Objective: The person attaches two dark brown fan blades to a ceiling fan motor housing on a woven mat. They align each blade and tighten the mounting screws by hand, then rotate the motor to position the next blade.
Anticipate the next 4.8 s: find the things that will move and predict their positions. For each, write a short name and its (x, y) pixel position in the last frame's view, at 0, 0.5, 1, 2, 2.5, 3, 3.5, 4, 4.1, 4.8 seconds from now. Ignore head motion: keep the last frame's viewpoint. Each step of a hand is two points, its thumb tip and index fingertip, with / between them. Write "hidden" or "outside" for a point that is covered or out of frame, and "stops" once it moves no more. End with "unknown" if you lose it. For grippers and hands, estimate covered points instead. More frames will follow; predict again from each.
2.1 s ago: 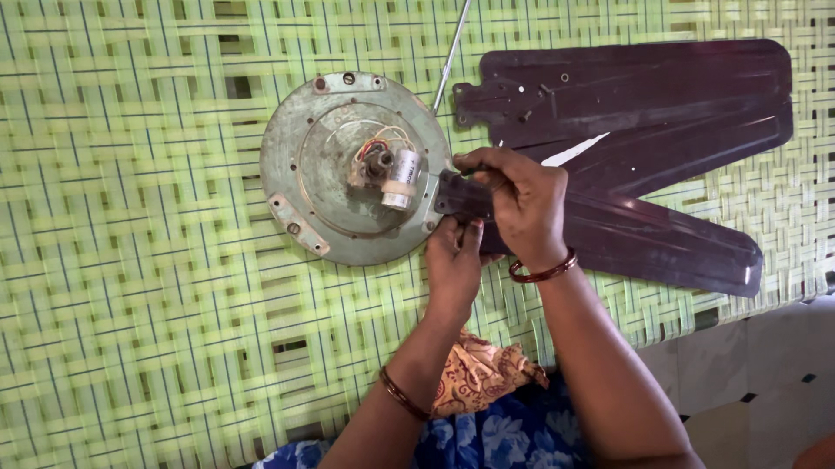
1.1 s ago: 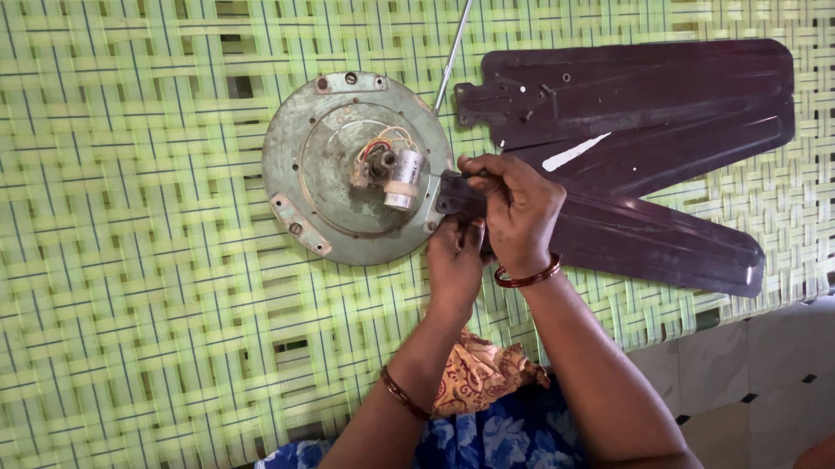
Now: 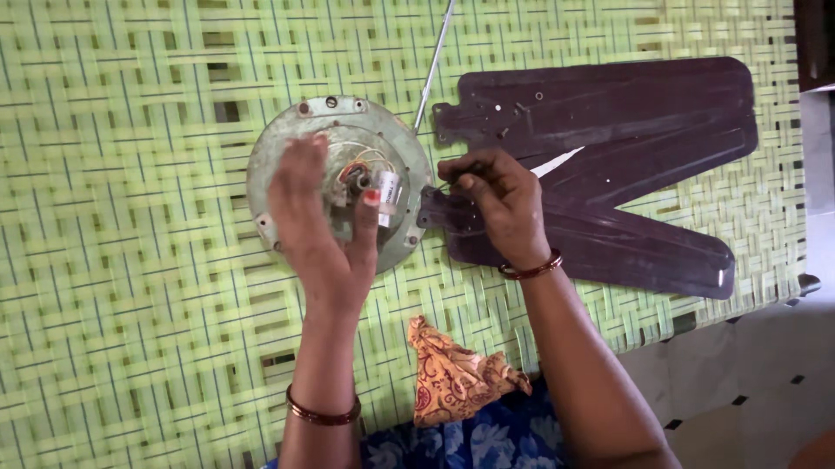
small dark-handled screwdriver: (459, 177) (456, 180) (453, 185) (442, 188) (458, 179) (459, 177) (449, 188) (445, 194) hidden hidden
left hand: (370, 193)/(321, 145) (373, 187)/(359, 149) stops
right hand: (465, 177)/(457, 163) (459, 182)/(446, 171) (462, 180)/(452, 174) (451, 187)/(433, 179) (462, 181)/(449, 170) (460, 178)/(451, 168) (468, 188)/(440, 179) (462, 192)/(439, 180) (456, 196)/(434, 182) (538, 127)/(548, 110)

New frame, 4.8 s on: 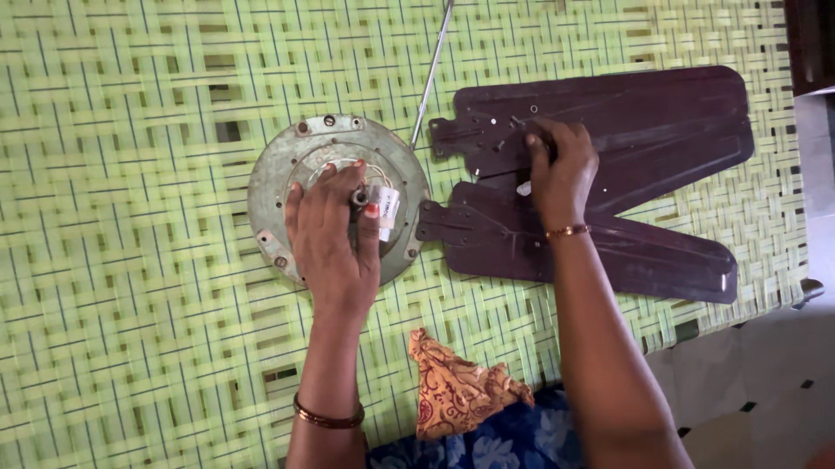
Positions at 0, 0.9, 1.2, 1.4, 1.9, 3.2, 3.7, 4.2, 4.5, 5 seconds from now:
round grey-green fan motor housing: (339, 203) (337, 201) (338, 199) (339, 197) (337, 197) (341, 201) (355, 232) (373, 232) (378, 223) (376, 218)
dark brown fan blade: (587, 250) (587, 250) (587, 250) (587, 250) (587, 250) (587, 250) (510, 34) outside outside outside
left hand: (374, 203)/(361, 168) (372, 201)/(359, 166) (372, 200)/(359, 165) (372, 199)/(359, 164) (371, 198)/(359, 163) (380, 207)/(324, 156) (387, 247)/(322, 266) (416, 227)/(345, 171) (419, 203)/(345, 171) (415, 201)/(341, 171)
right hand: (533, 141)/(542, 125) (529, 121)/(535, 114) (569, 99)/(565, 97) (534, 110)/(544, 100) (533, 136)/(525, 125) (504, 298)/(498, 288) (524, 219)/(520, 195) (506, 191)/(511, 180) (499, 136)/(525, 74) (501, 142)/(525, 76)

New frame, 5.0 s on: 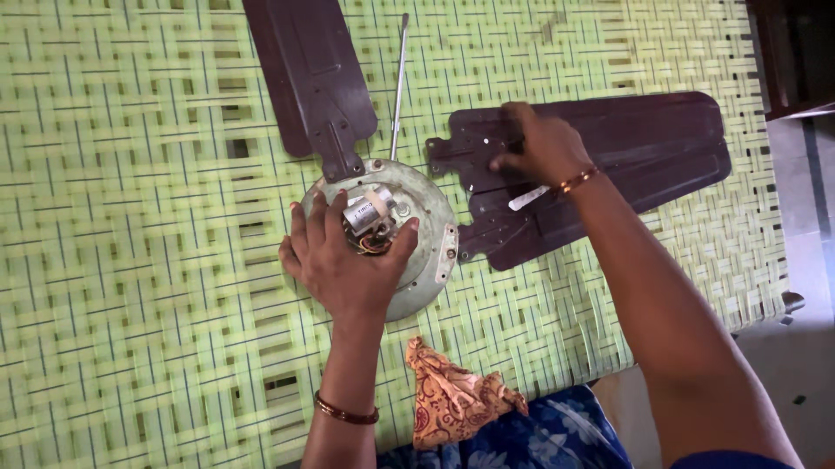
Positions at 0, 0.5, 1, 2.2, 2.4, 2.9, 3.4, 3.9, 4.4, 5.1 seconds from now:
round grey-green fan motor housing: (374, 241) (372, 236) (372, 234) (361, 225) stops
dark brown fan blade: (582, 138) (582, 138) (583, 135) (597, 176) (592, 178) (597, 175) (597, 175) (597, 175) (597, 172) (600, 195)
small dark-handled screwdriver: hidden hidden hidden hidden hidden (520, 236) (487, 245) (444, 255) hidden hidden
left hand: (412, 225)/(343, 197) (407, 223)/(334, 192) (419, 214)/(319, 190) (399, 221)/(316, 182) (399, 222)/(316, 182) (390, 224)/(313, 181) (420, 225)/(443, 213) (417, 223)/(438, 219) (411, 220)/(435, 213) (404, 221)/(413, 217)
right hand: (492, 170)/(513, 110) (508, 184)/(520, 100) (508, 167)/(522, 102) (539, 216)/(539, 200) (514, 237)/(539, 231) (515, 216)/(501, 192) (469, 206)/(450, 188) (456, 223)/(442, 212) (489, 225)/(509, 141) (503, 274)/(465, 190)

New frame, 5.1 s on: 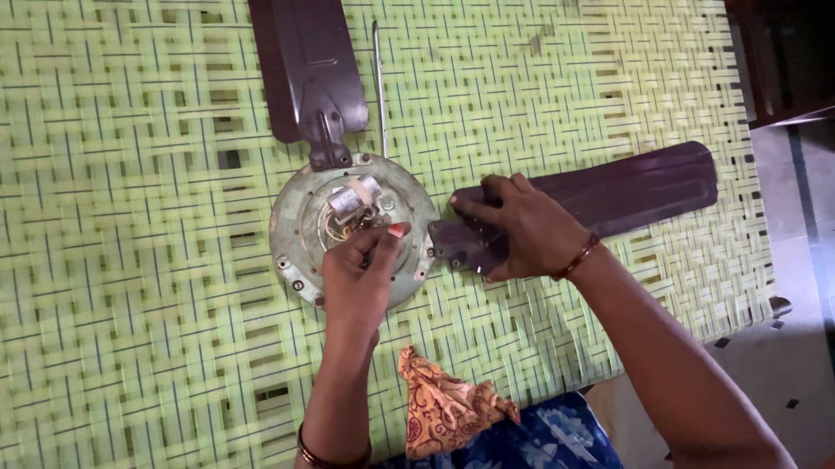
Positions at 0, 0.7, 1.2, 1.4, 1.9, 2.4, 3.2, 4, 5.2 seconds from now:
dark brown fan blade: (581, 205) (583, 270) (583, 270) (574, 270) (574, 270) (581, 268) stops
small dark screw: hidden hidden hidden (420, 257) (425, 255) (440, 226) (435, 233) hidden hidden
left hand: (395, 232)/(403, 228) (408, 239)/(414, 235) (394, 224)/(425, 222) (381, 220)/(423, 214) (381, 221)/(418, 213) (469, 277)/(457, 262) (461, 275)/(440, 241) (390, 226)/(344, 216) (425, 249)/(367, 229)
right hand: (492, 283)/(453, 202) (474, 308)/(458, 214) (474, 313)/(463, 216) (467, 280)/(470, 200) (434, 254)/(436, 240) (449, 228)/(449, 219) (444, 233)/(445, 220) (438, 241)/(435, 230) (439, 238)/(439, 229)

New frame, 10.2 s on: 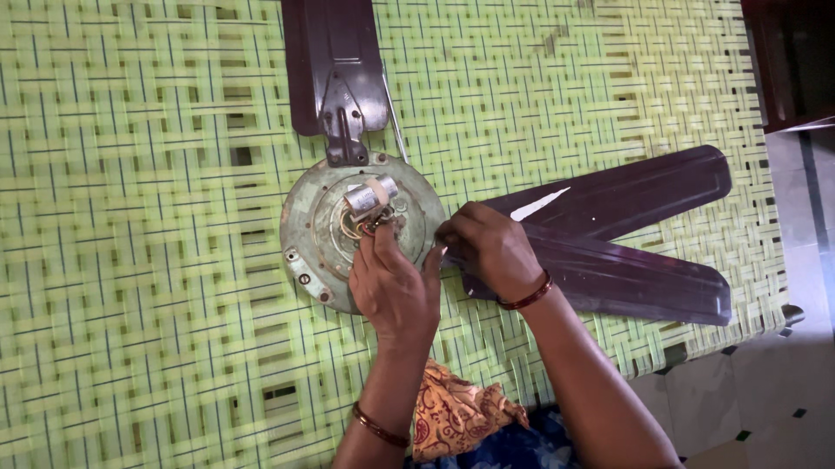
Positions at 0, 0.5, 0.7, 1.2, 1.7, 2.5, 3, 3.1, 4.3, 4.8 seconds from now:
small dark-handled screwdriver: hidden hidden (511, 203) (476, 226) (477, 230) (468, 232) (464, 229) (464, 229) (463, 226) (463, 234)
left hand: (441, 246)/(386, 223) (439, 249)/(385, 224) (437, 252)/(384, 227) (439, 251)/(382, 226) (438, 253)/(383, 226) (439, 252)/(383, 226) (437, 252)/(385, 226) (437, 253)/(383, 225) (439, 247)/(383, 226) (397, 232)/(345, 221)
right hand: (451, 244)/(445, 230) (450, 237)/(454, 219) (496, 203)/(492, 201) (477, 229)/(477, 211) (484, 229)/(483, 218) (474, 234)/(473, 220) (453, 231)/(468, 220) (451, 234)/(471, 224) (465, 224)/(468, 212) (469, 236)/(466, 225)

